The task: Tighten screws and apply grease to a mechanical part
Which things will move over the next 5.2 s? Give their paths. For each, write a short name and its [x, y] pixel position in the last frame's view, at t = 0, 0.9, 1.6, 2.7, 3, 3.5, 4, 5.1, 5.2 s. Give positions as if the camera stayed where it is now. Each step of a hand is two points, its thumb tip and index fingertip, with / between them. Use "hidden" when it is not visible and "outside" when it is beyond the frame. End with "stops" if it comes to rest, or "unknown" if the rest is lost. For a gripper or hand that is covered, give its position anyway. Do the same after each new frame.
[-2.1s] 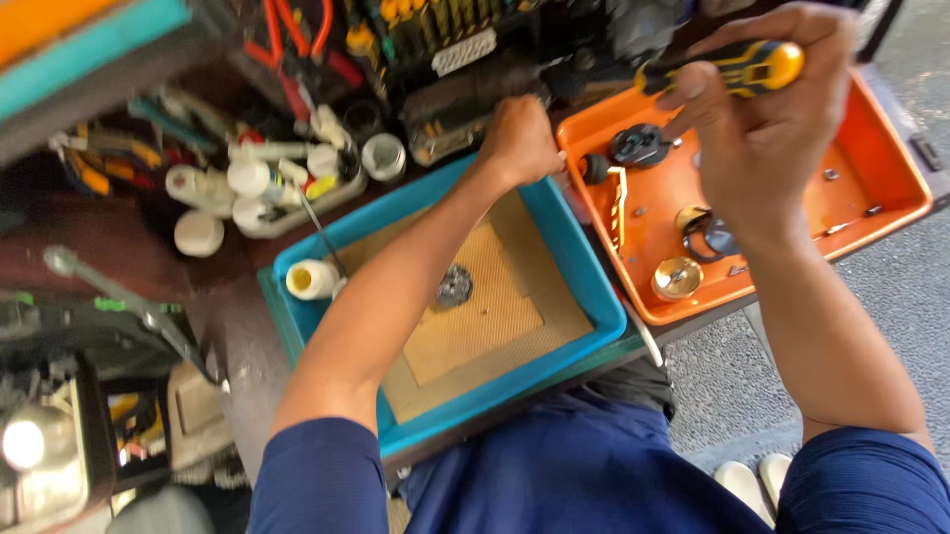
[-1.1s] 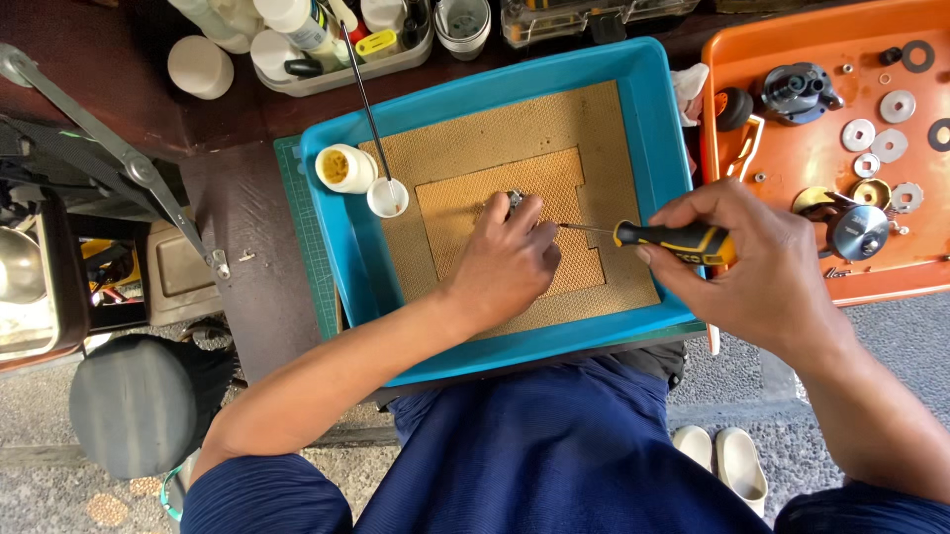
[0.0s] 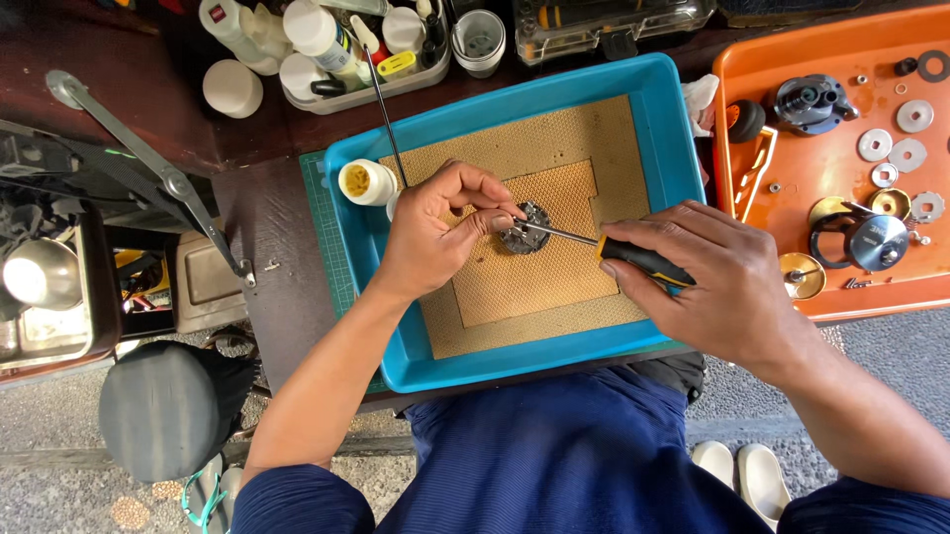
black and yellow screwdriver: [616, 251] [620, 255] [620, 256] [590, 221] [581, 221] [567, 220] [539, 199] [540, 217] [535, 221]
left hand: [502, 213]/[501, 200] [509, 213]/[506, 205] [508, 218]/[510, 207] [528, 265]/[557, 198] [527, 266]/[556, 198] [526, 265]/[551, 204] [524, 263]/[534, 210] [526, 264]/[508, 210] [528, 263]/[508, 210]
right hand: [609, 254]/[606, 229] [612, 259]/[610, 234] [609, 262]/[606, 235] [580, 219]/[578, 218] [598, 216]/[572, 218] [568, 211]/[562, 219] [524, 209]/[550, 218] [578, 184]/[592, 210] [574, 196]/[581, 217]

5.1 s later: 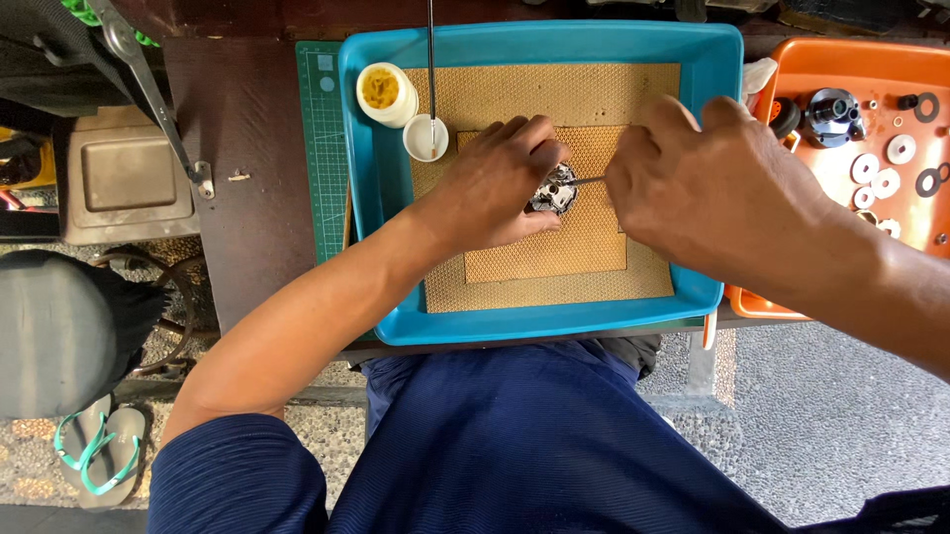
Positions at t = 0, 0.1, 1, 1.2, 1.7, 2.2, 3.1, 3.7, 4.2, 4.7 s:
black and yellow screwdriver: [609, 178] [602, 181] [633, 205] [646, 208] [670, 188] [668, 190] [681, 181] [673, 144] [658, 136] [676, 139]
round metal reel mechanism: [552, 188] [553, 188] [569, 181] stops
tiny screw: hidden hidden [511, 217] [518, 206] [540, 175] [560, 164] [577, 179] hidden hidden hidden
left hand: [554, 226]/[555, 164] [556, 225]/[554, 164] [508, 166]/[559, 147] [503, 208]/[487, 209] [529, 174]/[527, 175] [548, 154]/[550, 132] [566, 174]/[585, 162] [546, 206]/[576, 152] [545, 203]/[576, 140] [546, 203]/[576, 143]
right hand: [664, 149]/[670, 180] [655, 161]/[657, 185] [691, 185]/[683, 213] [718, 186]/[697, 212] [650, 201]/[693, 181] [649, 196]/[688, 170] [683, 151]/[691, 167] [653, 141]/[669, 185] [640, 135]/[654, 172] [657, 132]/[672, 175]

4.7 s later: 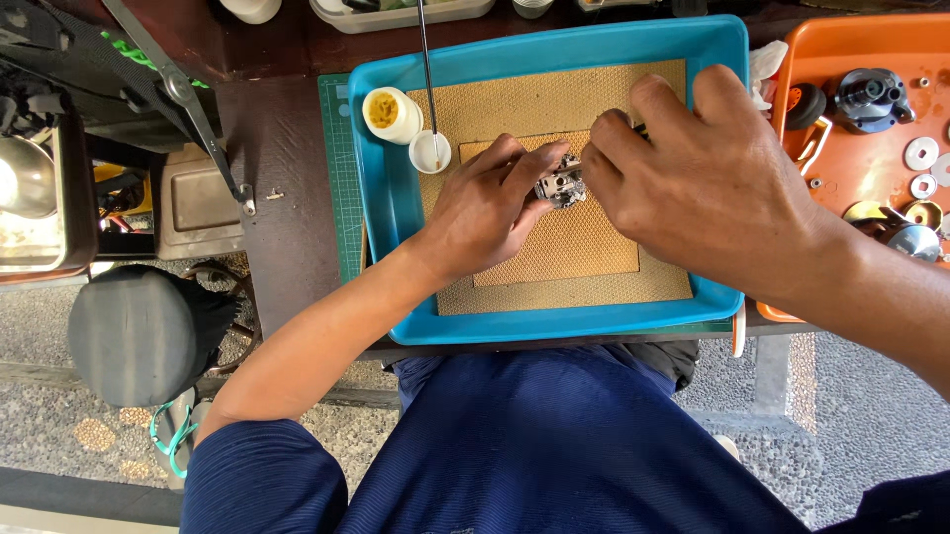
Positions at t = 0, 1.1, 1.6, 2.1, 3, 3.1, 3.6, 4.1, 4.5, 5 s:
black and yellow screwdriver: [638, 135] [634, 139] [639, 144] [644, 149] [614, 170] [614, 170] [630, 152] [608, 129] [603, 123] hidden
right hand: [618, 129]/[639, 171] [611, 139]/[629, 170] [620, 133]/[637, 174] [633, 140]/[644, 182] [641, 134]/[647, 179] [639, 136]/[647, 177] [616, 141]/[630, 179] [580, 134]/[604, 166] [574, 120]/[602, 159] [562, 150]/[595, 178]

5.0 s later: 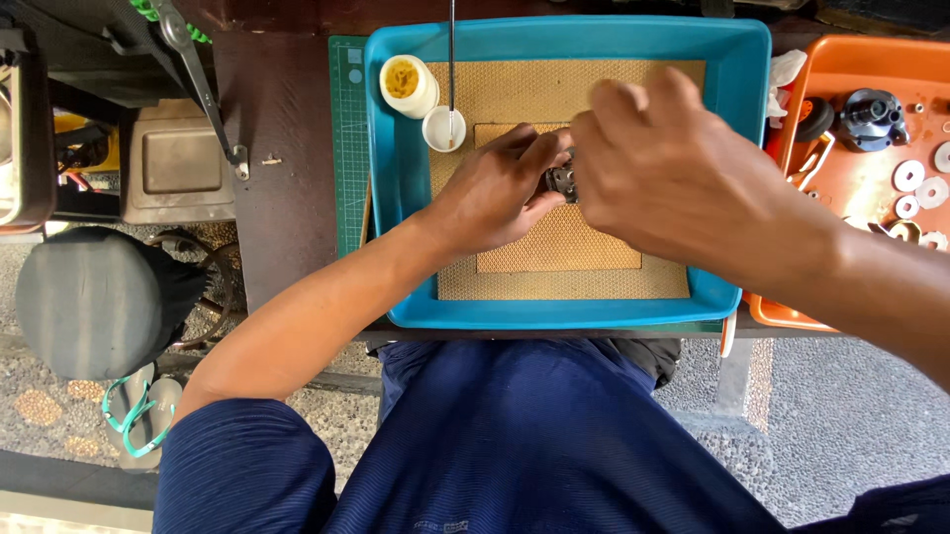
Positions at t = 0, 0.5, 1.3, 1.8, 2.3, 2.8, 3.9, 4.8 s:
round metal reel mechanism: [564, 179] hidden hidden [562, 186] [562, 180] [550, 197] [580, 179] [581, 167]
left hand: [560, 200]/[568, 144] [566, 190]/[560, 156] [552, 189]/[548, 171] [558, 221]/[569, 146] [581, 218]/[575, 157] [551, 186]/[574, 153] [594, 215]/[658, 117] outside
right hand: [600, 137]/[629, 169] [603, 145]/[613, 173] [593, 131]/[599, 156] [620, 155]/[636, 175] [616, 183]/[639, 192] [624, 186]/[629, 209] [715, 190]/[722, 184] outside

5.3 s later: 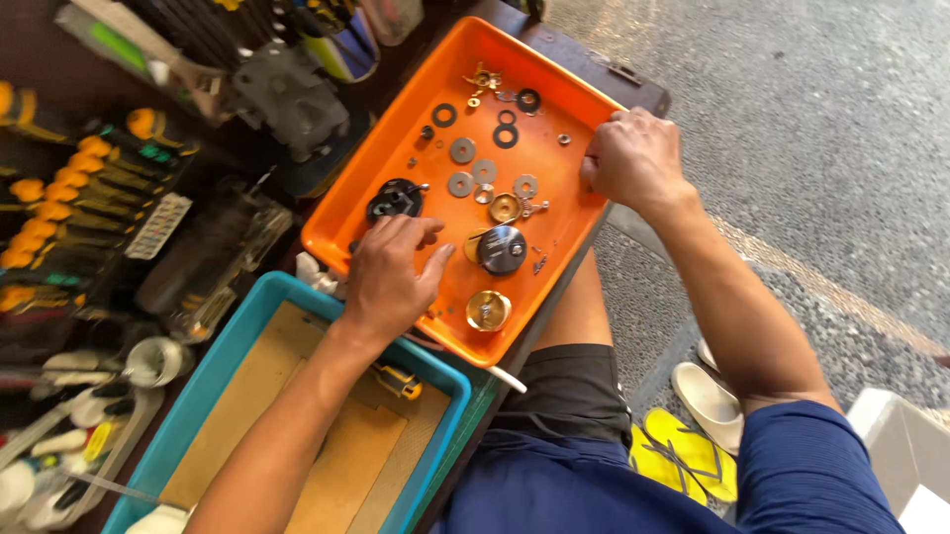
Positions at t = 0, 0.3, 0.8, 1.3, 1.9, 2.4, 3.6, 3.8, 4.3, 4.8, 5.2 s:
small dark-handled needle-nose pliers: hidden hidden hidden hidden hidden outside outside [228, 523] [278, 499] [285, 497] [274, 505]
tiny metal spring: hidden hidden [290, 435] outside outside outside hidden hidden [238, 486] [237, 501] [233, 502]
left hand: [449, 250]/[442, 227] [417, 302]/[412, 285] [276, 467]/[264, 457] outside outside outside outside outside [223, 489]/[235, 471] [229, 495]/[239, 476] [210, 508]/[224, 478]
right hand: [590, 164]/[602, 161] [474, 247]/[479, 240] [307, 419]/[315, 427] [233, 512]/[260, 513] outside outside outside outside/[226, 523] [275, 509]/[265, 511] [283, 501]/[268, 507] [275, 504]/[281, 523]

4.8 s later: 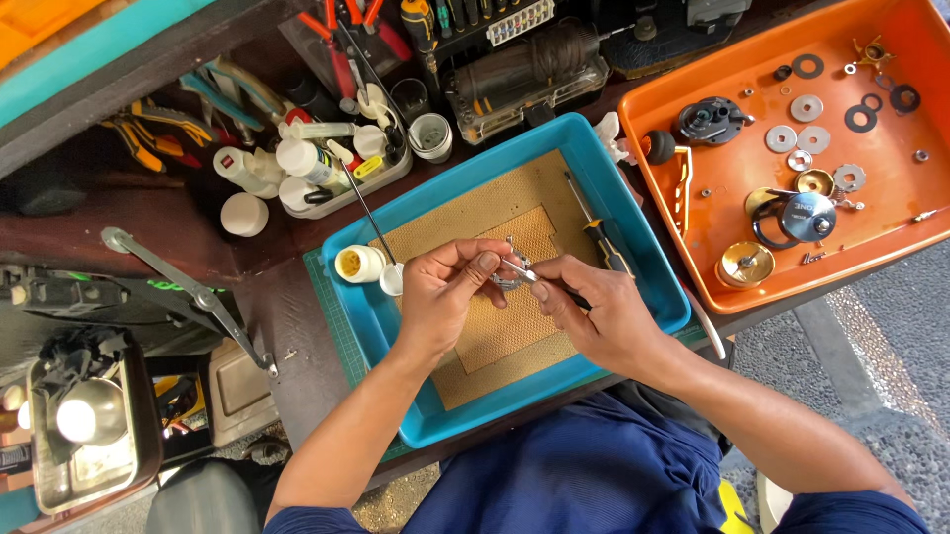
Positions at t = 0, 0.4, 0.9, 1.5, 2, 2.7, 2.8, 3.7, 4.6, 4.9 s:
small dark-handled needle-nose pliers: [543, 282] [536, 281] [575, 282] [565, 292] [566, 294] [542, 292] stops
tiny metal spring: [502, 261] [508, 258] [538, 264] [532, 278] [533, 284] [509, 282] [508, 284] [501, 287] stops
left hand: [497, 253]/[506, 246] [485, 251]/[501, 238] [484, 287]/[514, 221] [513, 297]/[521, 242] [504, 286]/[505, 242] [488, 290]/[495, 234] [487, 291]/[496, 235] [479, 284]/[502, 238] stops
right hand: [541, 284]/[524, 281] [542, 280]/[529, 299] [567, 284]/[561, 282] [558, 292]/[550, 282] [553, 293]/[540, 280] [535, 294]/[528, 290] [536, 293]/[527, 290] [529, 297]/[541, 296] stops

